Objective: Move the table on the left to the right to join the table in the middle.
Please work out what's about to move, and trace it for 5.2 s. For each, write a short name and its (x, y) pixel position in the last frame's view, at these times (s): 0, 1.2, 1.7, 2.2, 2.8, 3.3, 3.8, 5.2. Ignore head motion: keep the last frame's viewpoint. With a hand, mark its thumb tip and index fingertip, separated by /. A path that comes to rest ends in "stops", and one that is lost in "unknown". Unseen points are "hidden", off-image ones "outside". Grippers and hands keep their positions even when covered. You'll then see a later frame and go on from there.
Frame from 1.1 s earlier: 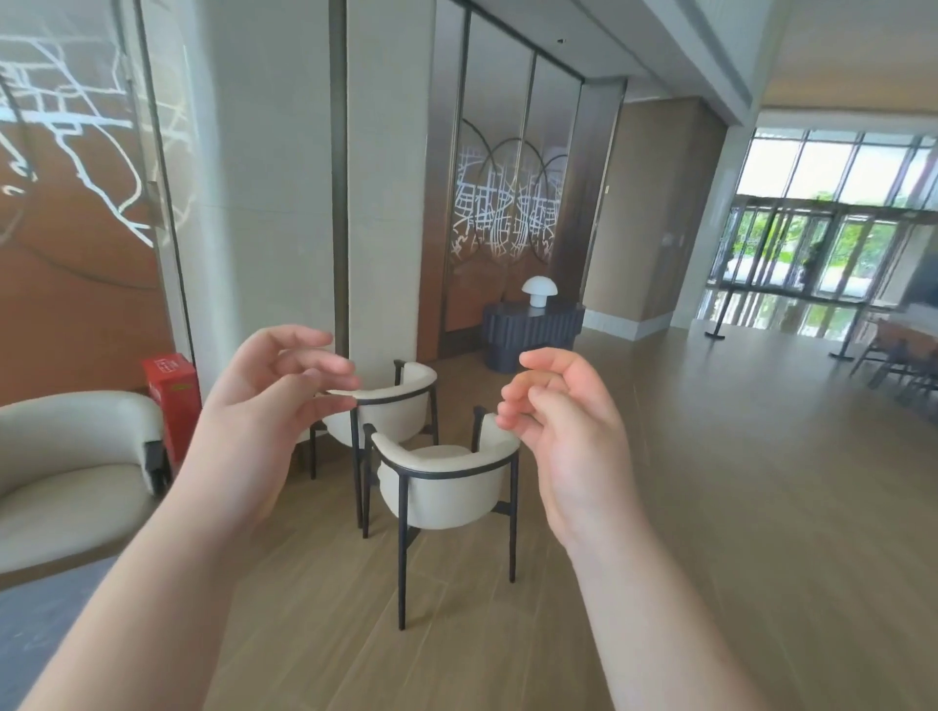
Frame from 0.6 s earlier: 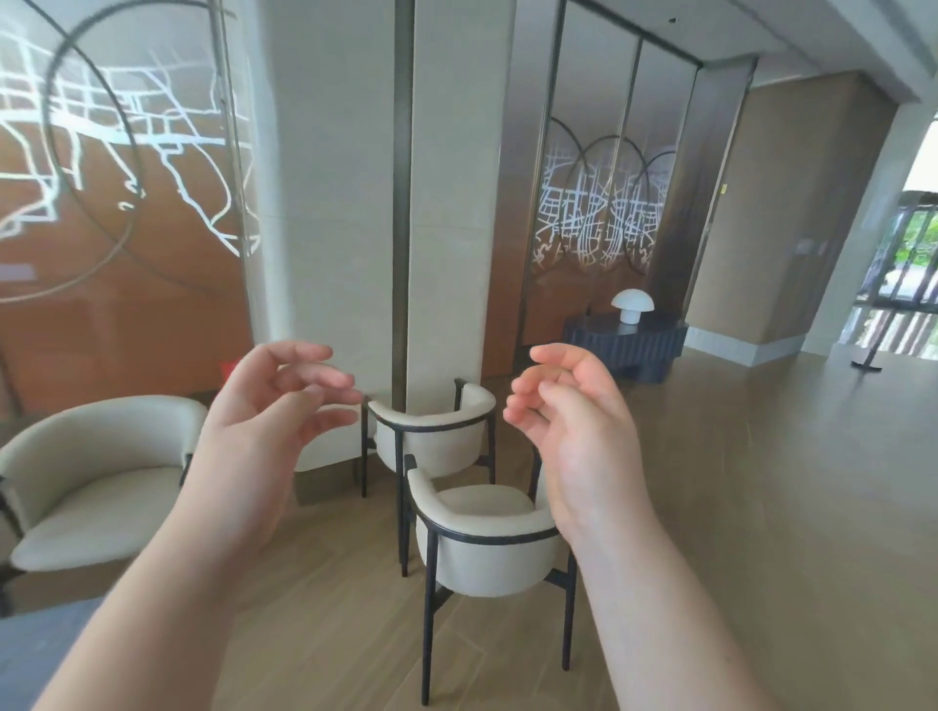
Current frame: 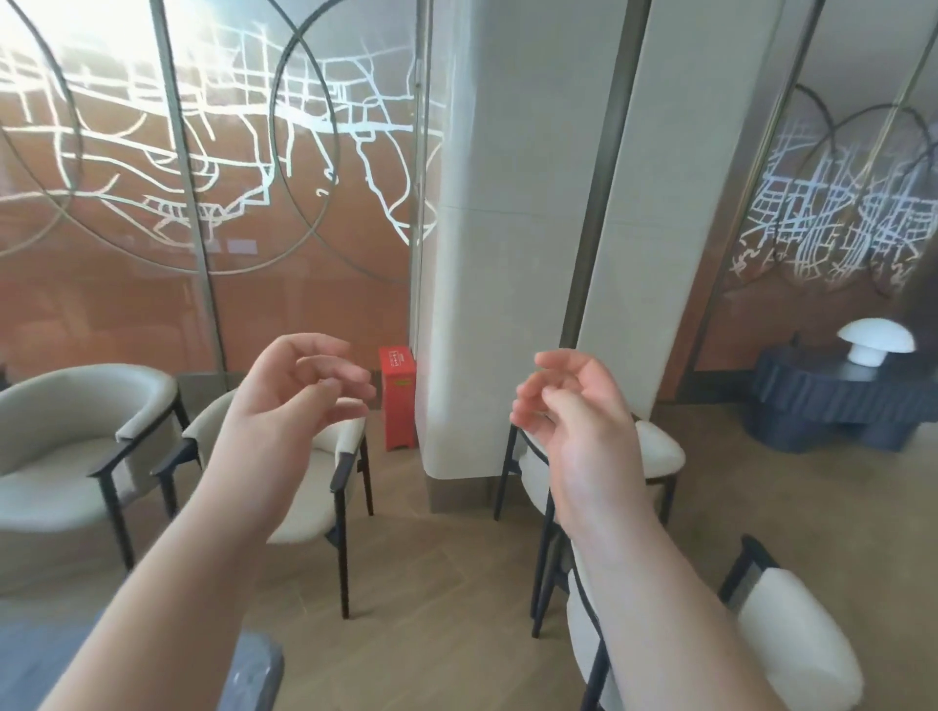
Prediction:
dark gray speckled square table: (37, 663) (37, 663) (37, 663) (37, 663) (37, 663) (37, 663) outside outside
left hand: (324, 387)/(348, 354) (182, 305)/(178, 289) outside outside outside outside outside outside/(0, 654)
right hand: (548, 397)/(534, 366) (269, 290)/(258, 281) (73, 298)/(54, 289) outside outside outside outside outside

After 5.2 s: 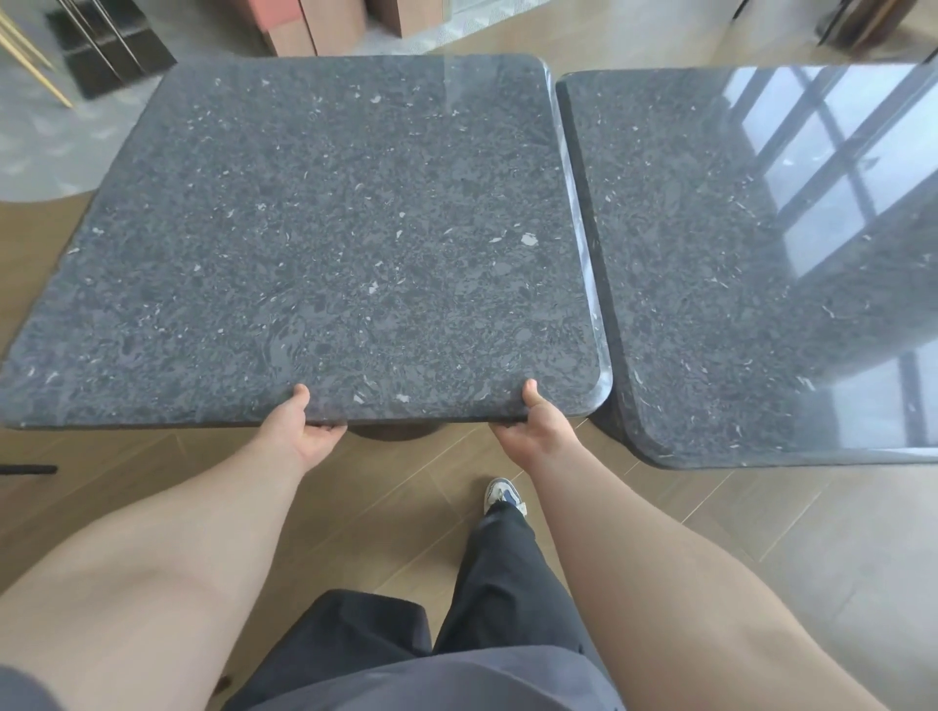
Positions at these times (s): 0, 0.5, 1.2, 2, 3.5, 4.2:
dark gray speckled square table: (337, 213) (333, 205) (334, 230) (330, 222) (323, 233) (335, 234)
left hand: (313, 380)/(325, 390) (308, 403)/(324, 411) (309, 407)/(322, 414) (308, 425)/(324, 431) (305, 436)/(320, 440) (300, 445)/(314, 454)
right hand: (516, 376)/(504, 384) (524, 401)/(505, 410) (523, 402)/(504, 410) (526, 422)/(505, 430) (525, 431)/(505, 440) (524, 438)/(510, 446)

